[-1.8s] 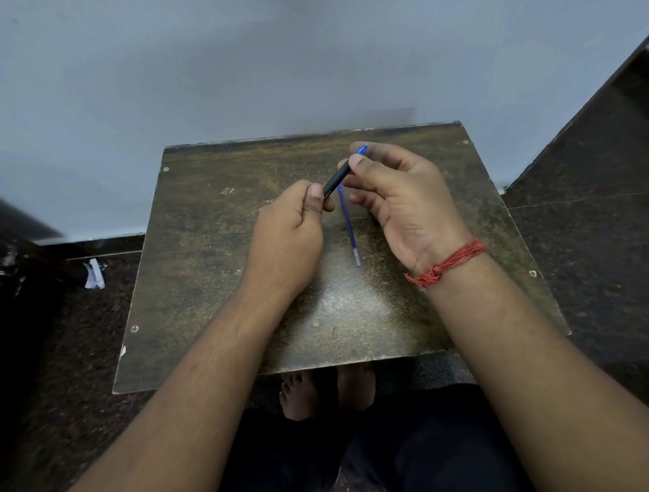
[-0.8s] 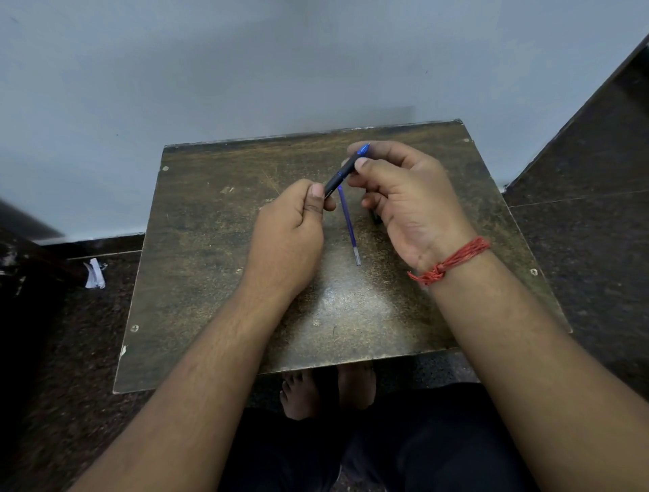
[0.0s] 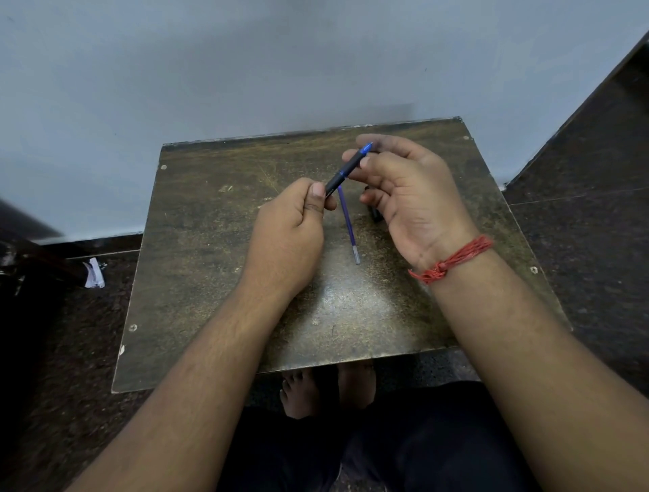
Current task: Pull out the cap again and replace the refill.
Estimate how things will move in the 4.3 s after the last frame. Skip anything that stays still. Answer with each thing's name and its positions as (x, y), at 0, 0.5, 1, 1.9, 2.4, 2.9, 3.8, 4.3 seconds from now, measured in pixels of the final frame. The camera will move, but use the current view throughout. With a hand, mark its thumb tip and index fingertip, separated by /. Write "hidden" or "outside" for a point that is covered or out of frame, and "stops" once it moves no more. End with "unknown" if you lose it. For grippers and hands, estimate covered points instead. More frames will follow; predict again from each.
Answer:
black pen grip with blue tip: (354, 161) (355, 160) (355, 160) (360, 163) (359, 162) (363, 160) (408, 119) (402, 153)
blue ink refill: hidden hidden hidden hidden hidden hidden (361, 161) (348, 157)
right hand: (361, 164)/(359, 147) (362, 167)/(357, 142) (367, 170)/(359, 145) (357, 153)/(363, 154) (357, 154)/(360, 154) (370, 153)/(371, 138) (419, 116)/(419, 102) (398, 155)/(399, 147)

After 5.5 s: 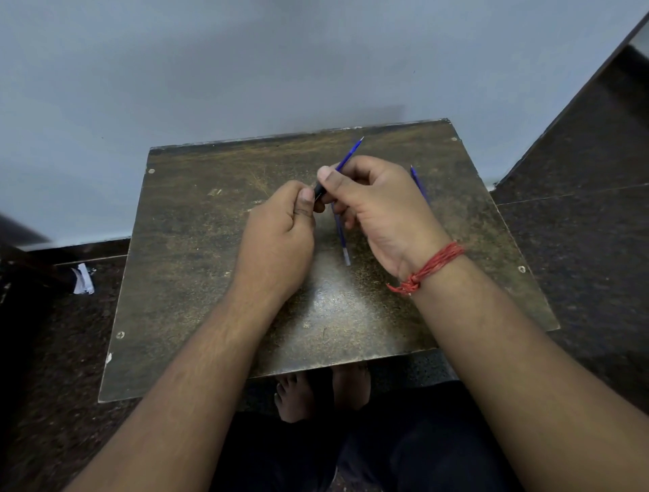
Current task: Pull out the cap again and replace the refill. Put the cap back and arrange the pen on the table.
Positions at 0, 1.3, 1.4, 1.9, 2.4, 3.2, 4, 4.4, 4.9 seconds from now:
black pen barrel: (317, 194) (320, 192) (320, 191) (320, 191) (319, 191) (295, 181) (307, 186) (311, 188) (316, 189)
blue ink refill: (343, 162) (426, 206) (424, 206) (421, 207) (421, 207) (421, 207) hidden hidden hidden
blue ink refill: (340, 225) (340, 225) (340, 225) (340, 225) (340, 225) (322, 215) (377, 153) (373, 149) (342, 161)
blue ink refill: (421, 188) (421, 188) (421, 188) (423, 181) (422, 181) (432, 204) hidden hidden hidden
left hand: (307, 187)/(318, 212) (307, 189)/(323, 214) (306, 189)/(322, 214) (305, 188)/(322, 213) (304, 189)/(321, 212) (281, 177)/(300, 202) (294, 183)/(310, 204) (299, 186)/(314, 209) (302, 187)/(314, 209)
right hand: (322, 173)/(323, 184) (432, 178)/(430, 172) (432, 179)/(429, 171) (430, 179)/(426, 169) (432, 176)/(425, 173) (334, 213)/(338, 213) (368, 152)/(377, 146) (360, 154)/(371, 145) (333, 164)/(339, 164)

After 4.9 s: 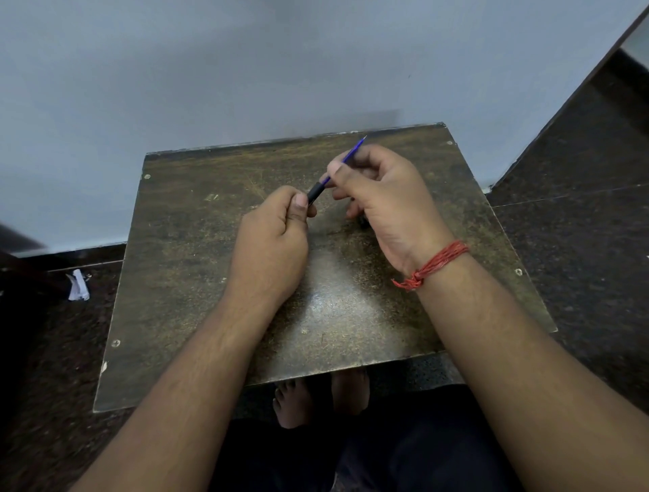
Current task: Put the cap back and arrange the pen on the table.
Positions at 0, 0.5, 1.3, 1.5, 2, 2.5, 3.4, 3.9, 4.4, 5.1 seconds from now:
black pen grip with blue tip: (373, 213) (373, 213) (368, 181) (372, 165) (386, 143) (367, 153) (348, 174) (340, 171) stops
blue ink refill: (339, 166) (333, 175) (329, 169) (330, 169) (340, 176) (336, 180) hidden hidden hidden hidden
left hand: (299, 193)/(312, 215) (300, 194)/(315, 216) (294, 190)/(311, 213) (296, 191)/(312, 214) (303, 195)/(316, 218) stops
right hand: (330, 169)/(335, 169) (356, 149)/(355, 161) (370, 185)/(365, 178) (369, 169)/(365, 166) (385, 146)/(391, 141) (367, 156)/(368, 145) (335, 162)/(349, 185) (340, 173)/(339, 165) (342, 176)/(336, 161) (340, 169)/(346, 164)

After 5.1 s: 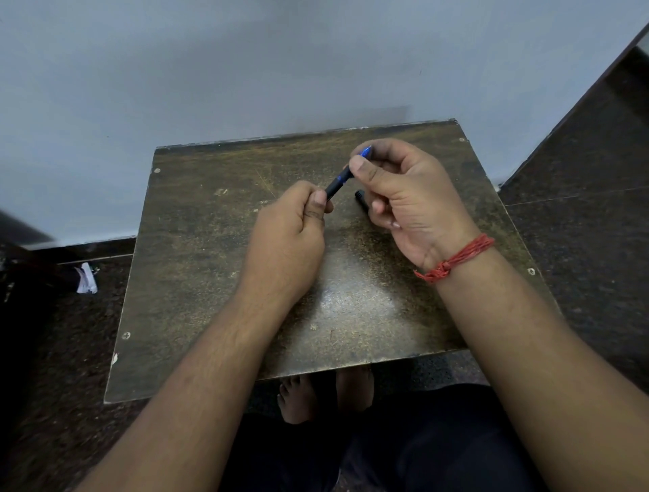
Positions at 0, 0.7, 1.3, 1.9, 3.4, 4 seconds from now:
black pen barrel: (331, 191) (333, 192) (332, 191) (334, 191) (308, 182) (329, 194)
black pen grip with blue tip: (354, 165) (356, 167) (354, 169) (355, 170) (326, 158) (352, 171)
black pen cap with blue clip: (362, 201) (362, 201) (362, 201) (362, 201) (358, 173) (405, 150)
left hand: (319, 190)/(331, 210) (322, 191)/(331, 211) (320, 191)/(331, 210) (325, 193)/(332, 209) (299, 184)/(309, 201) (321, 195)/(326, 210)
right hand: (352, 164)/(358, 159) (353, 156)/(367, 165) (359, 152)/(367, 160) (358, 156)/(363, 159) (361, 178)/(347, 171) (420, 130)/(417, 137)

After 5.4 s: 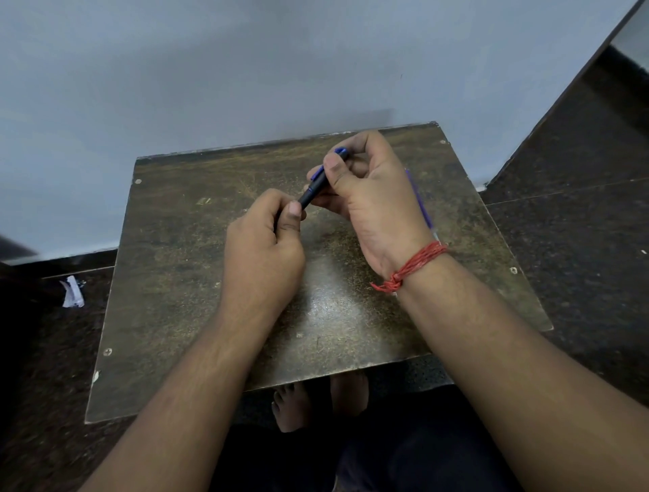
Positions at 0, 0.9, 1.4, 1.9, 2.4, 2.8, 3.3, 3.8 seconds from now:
black pen barrel: (305, 200) (344, 207) (358, 231) (370, 251) (297, 231) (292, 257) stops
blue ink refill: hidden hidden hidden hidden (410, 212) (390, 208) (366, 203) (334, 210)
black pen cap with blue clip: (328, 169) (370, 123) (351, 195) (350, 197) (288, 205) (276, 207) stops
black capped pen: hidden hidden hidden (384, 199) (299, 209) (297, 237) stops
blue ink refill: (421, 204) (421, 204) (421, 204) (421, 204) (421, 204) (421, 204) (370, 202) (337, 210)
left hand: (292, 203)/(301, 219) (300, 189)/(300, 185) (298, 207)/(280, 181) (295, 204)/(264, 163) (234, 189)/(206, 163) (241, 184)/(217, 162) (253, 184)/(227, 161) (256, 185)/(233, 164)
right hand: (328, 163)/(336, 160) (356, 152)/(352, 157) (363, 206)/(372, 188) (355, 217)/(390, 191) (297, 239)/(303, 206) (328, 201)/(349, 185) (376, 213)/(376, 200) (348, 220)/(342, 205)

